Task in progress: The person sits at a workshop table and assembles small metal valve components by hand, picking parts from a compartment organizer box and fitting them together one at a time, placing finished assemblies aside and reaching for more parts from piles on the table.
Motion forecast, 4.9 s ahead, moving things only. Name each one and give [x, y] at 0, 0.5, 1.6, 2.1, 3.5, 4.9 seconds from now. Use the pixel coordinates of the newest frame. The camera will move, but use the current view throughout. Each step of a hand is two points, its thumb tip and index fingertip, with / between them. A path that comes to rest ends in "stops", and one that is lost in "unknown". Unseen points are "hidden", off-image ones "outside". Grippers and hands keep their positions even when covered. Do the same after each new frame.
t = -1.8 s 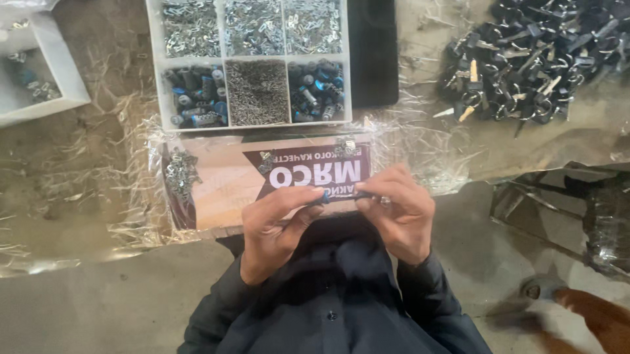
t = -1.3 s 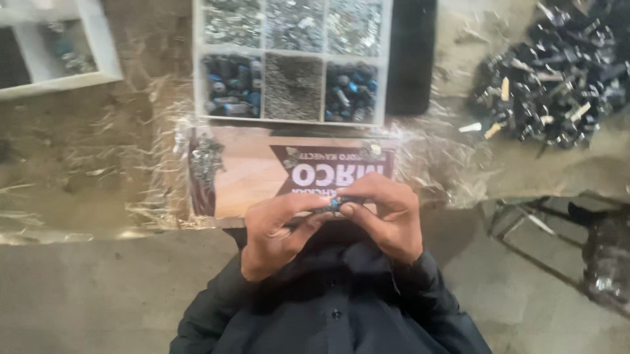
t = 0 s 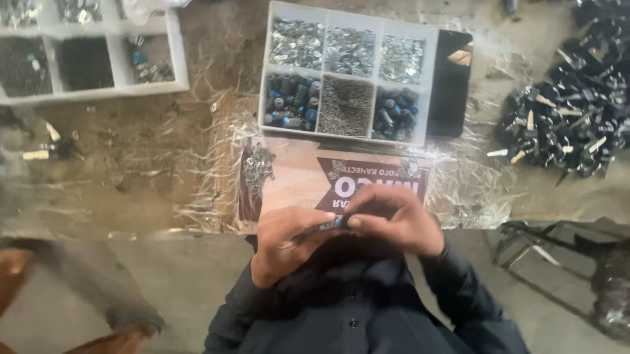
left hand: [335, 230]/[328, 215] [301, 205]/[294, 196] outside outside outside outside
right hand: [357, 224]/[353, 216] [480, 133]/[485, 100] [447, 146]/[465, 144] [463, 141]/[472, 137] [456, 146]/[463, 141] [461, 140]/[469, 133]

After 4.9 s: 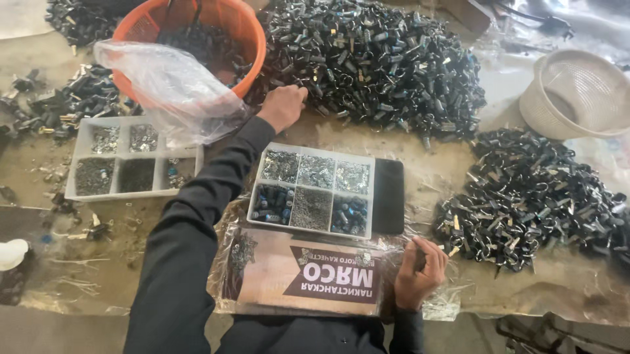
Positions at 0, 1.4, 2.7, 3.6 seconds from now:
left hand: [312, 101]/[308, 93] [296, 27]/[252, 55] outside [327, 244]/[328, 220]
right hand: [411, 244]/[415, 238] [408, 246]/[411, 241] [350, 209]/[358, 201] [366, 211]/[366, 206]

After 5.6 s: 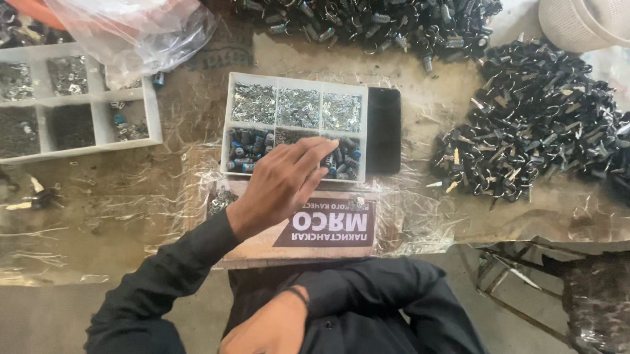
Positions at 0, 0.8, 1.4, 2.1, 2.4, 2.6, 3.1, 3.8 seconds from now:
small metal cylinder with blue cap: hidden hidden hidden [311, 227] [317, 200] [317, 186] [297, 169] [288, 156]
left hand: [324, 174]/[332, 142] [329, 170]/[327, 160] [337, 164]/[336, 157] [305, 225]/[315, 209] [305, 199]/[314, 181] [313, 191]/[318, 170] [302, 177]/[294, 153] [291, 165]/[286, 139]
right hand: outside outside/[264, 348] outside/[345, 331] [352, 278]/[369, 234] [320, 211]/[316, 193] [328, 195]/[320, 187] [327, 163]/[325, 153] [302, 151]/[301, 141]

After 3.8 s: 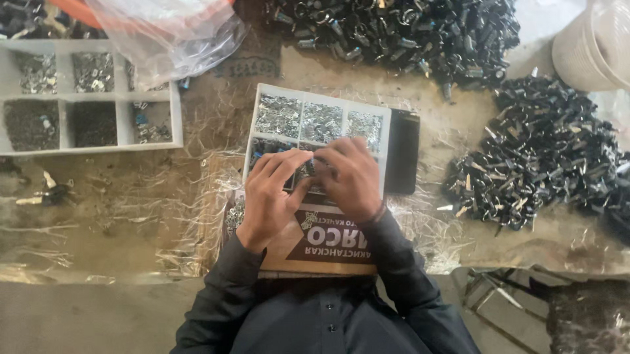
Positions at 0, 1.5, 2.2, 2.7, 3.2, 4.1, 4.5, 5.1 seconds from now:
right hand: [319, 165]/[319, 155] [323, 167]/[321, 166] [323, 164]/[322, 160] [322, 170]/[318, 165] [326, 164]/[327, 165] [317, 166]/[316, 154] [324, 167]/[324, 163] [328, 168]/[326, 168]

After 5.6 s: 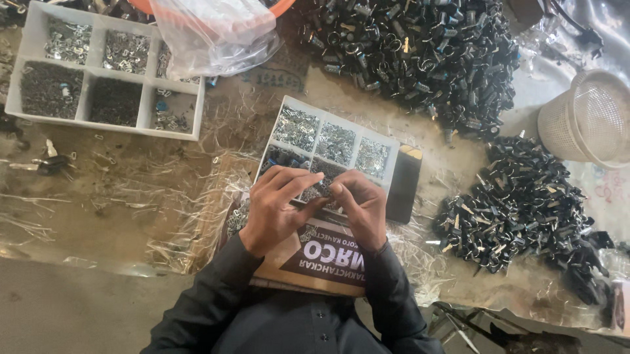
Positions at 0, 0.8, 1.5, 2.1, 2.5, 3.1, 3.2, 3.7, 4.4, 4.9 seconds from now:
small metal cylinder with blue cap: [324, 188] [325, 190] [325, 187] [324, 187] [325, 189] [321, 191] [323, 193] [297, 192] [308, 194] [316, 197]
black-headed keys on a ring: hidden hidden hidden hidden hidden hidden hidden hidden [449, 203] [441, 217]
left hand: [323, 199]/[319, 175] [327, 201]/[324, 176] [325, 199]/[324, 171] [326, 194]/[320, 177] [325, 196]/[321, 178] [322, 200]/[320, 179] [320, 201]/[318, 181] [304, 203]/[291, 181] [311, 203]/[302, 183] [315, 207]/[309, 186]
right hand: [335, 187]/[331, 190] [337, 186]/[332, 189] [326, 187]/[329, 174] [333, 186]/[332, 182] [334, 187]/[332, 182] [342, 183]/[344, 176] [337, 188]/[342, 176] [439, 203]/[453, 194] [463, 200]/[465, 195] [437, 194]/[442, 184]

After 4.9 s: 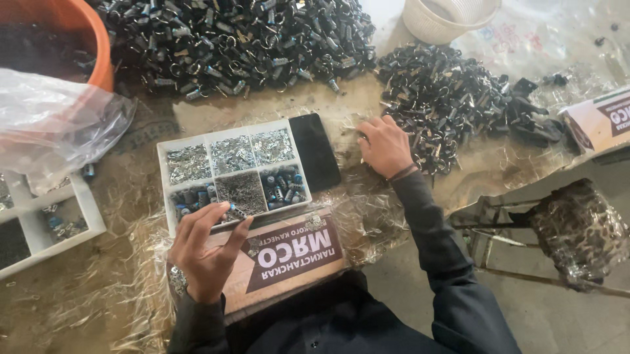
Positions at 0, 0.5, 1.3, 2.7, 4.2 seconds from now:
small metal cylinder with blue cap: [238, 211] [238, 215] [234, 253] [297, 281] [258, 296]
black-headed keys on a ring: [373, 157] [373, 174] [370, 213] hidden [324, 286]
left hand: [245, 220]/[224, 207] [246, 222]/[224, 211] [250, 257]/[218, 247] [307, 289]/[287, 272] [273, 302]/[244, 286]
right hand: [361, 140]/[360, 130] [379, 171]/[374, 162] [368, 215]/[368, 202] [358, 207]/[356, 196] [312, 302]/[306, 284]

